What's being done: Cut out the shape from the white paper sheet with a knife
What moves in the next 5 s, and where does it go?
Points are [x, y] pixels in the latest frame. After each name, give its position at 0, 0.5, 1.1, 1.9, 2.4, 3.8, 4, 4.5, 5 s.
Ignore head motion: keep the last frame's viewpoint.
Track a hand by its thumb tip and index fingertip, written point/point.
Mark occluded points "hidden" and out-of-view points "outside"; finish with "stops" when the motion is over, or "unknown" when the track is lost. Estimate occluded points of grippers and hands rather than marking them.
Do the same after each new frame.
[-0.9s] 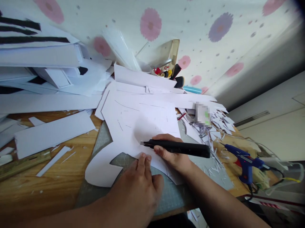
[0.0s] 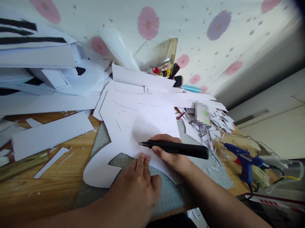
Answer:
black utility knife: [175, 148] [176, 151] [180, 151] [193, 150] [195, 147] [191, 189] [192, 191] [186, 195] [185, 214]
left hand: [148, 194]/[146, 182] [149, 191]/[146, 180] [151, 199]/[146, 179] [152, 199]/[146, 181] [148, 197]/[144, 182] [149, 165]/[149, 171] [147, 162]/[153, 160] [145, 158]/[153, 155] [144, 158]/[152, 158]
right hand: [152, 149]/[150, 141] [155, 153]/[152, 145] [161, 153]/[156, 146] [172, 154]/[172, 152] [175, 154]/[174, 151] [169, 169]/[173, 160] [169, 170]/[172, 161] [166, 172]/[168, 162] [165, 187]/[166, 178]

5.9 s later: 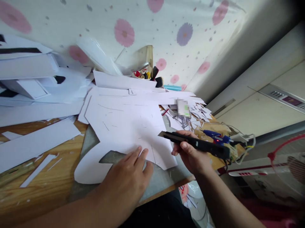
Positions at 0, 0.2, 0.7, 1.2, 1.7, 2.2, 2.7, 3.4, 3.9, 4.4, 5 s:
black utility knife: [194, 143] [172, 128] [153, 123] [152, 123] [153, 123] [158, 125] [163, 124] [172, 125] [174, 128] [182, 138] [177, 145]
left hand: [145, 173]/[149, 164] [143, 171]/[144, 159] [140, 172]/[141, 161] [138, 170]/[141, 160] [144, 182]/[143, 159] [142, 183]/[143, 157] [141, 181]/[142, 158] [136, 175]/[142, 156] [135, 168]/[140, 157] [134, 165]/[140, 156] [141, 171]/[146, 153]
right hand: [182, 144]/[179, 135] [158, 134]/[154, 125] [138, 126]/[142, 131] [137, 127]/[140, 131] [138, 127]/[142, 132] [142, 127]/[147, 132] [149, 126]/[153, 131] [158, 125]/[162, 130] [158, 136]/[157, 130] [164, 132]/[163, 128] [158, 139]/[160, 134]

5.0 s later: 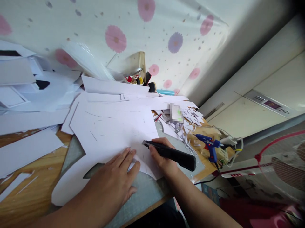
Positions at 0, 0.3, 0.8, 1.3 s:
black utility knife: [169, 153] [167, 154] [163, 165] [163, 181]
left hand: [132, 184]/[138, 163] [131, 184]/[138, 163] [122, 169]/[137, 159] [121, 164]/[136, 154]
right hand: [150, 148]/[152, 143] [148, 149]/[150, 144] [146, 155]/[146, 150] [148, 166]/[147, 160]

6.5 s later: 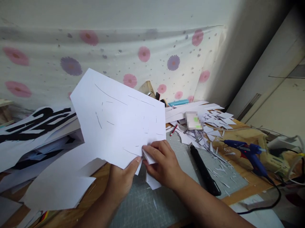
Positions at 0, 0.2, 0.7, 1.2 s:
large white paper sheet with cut lines: [114, 130] [115, 127] [114, 128] [127, 134]
left hand: [140, 155]/[136, 146] [141, 156]/[137, 147] [141, 159]/[138, 147] [129, 148]/[129, 145]

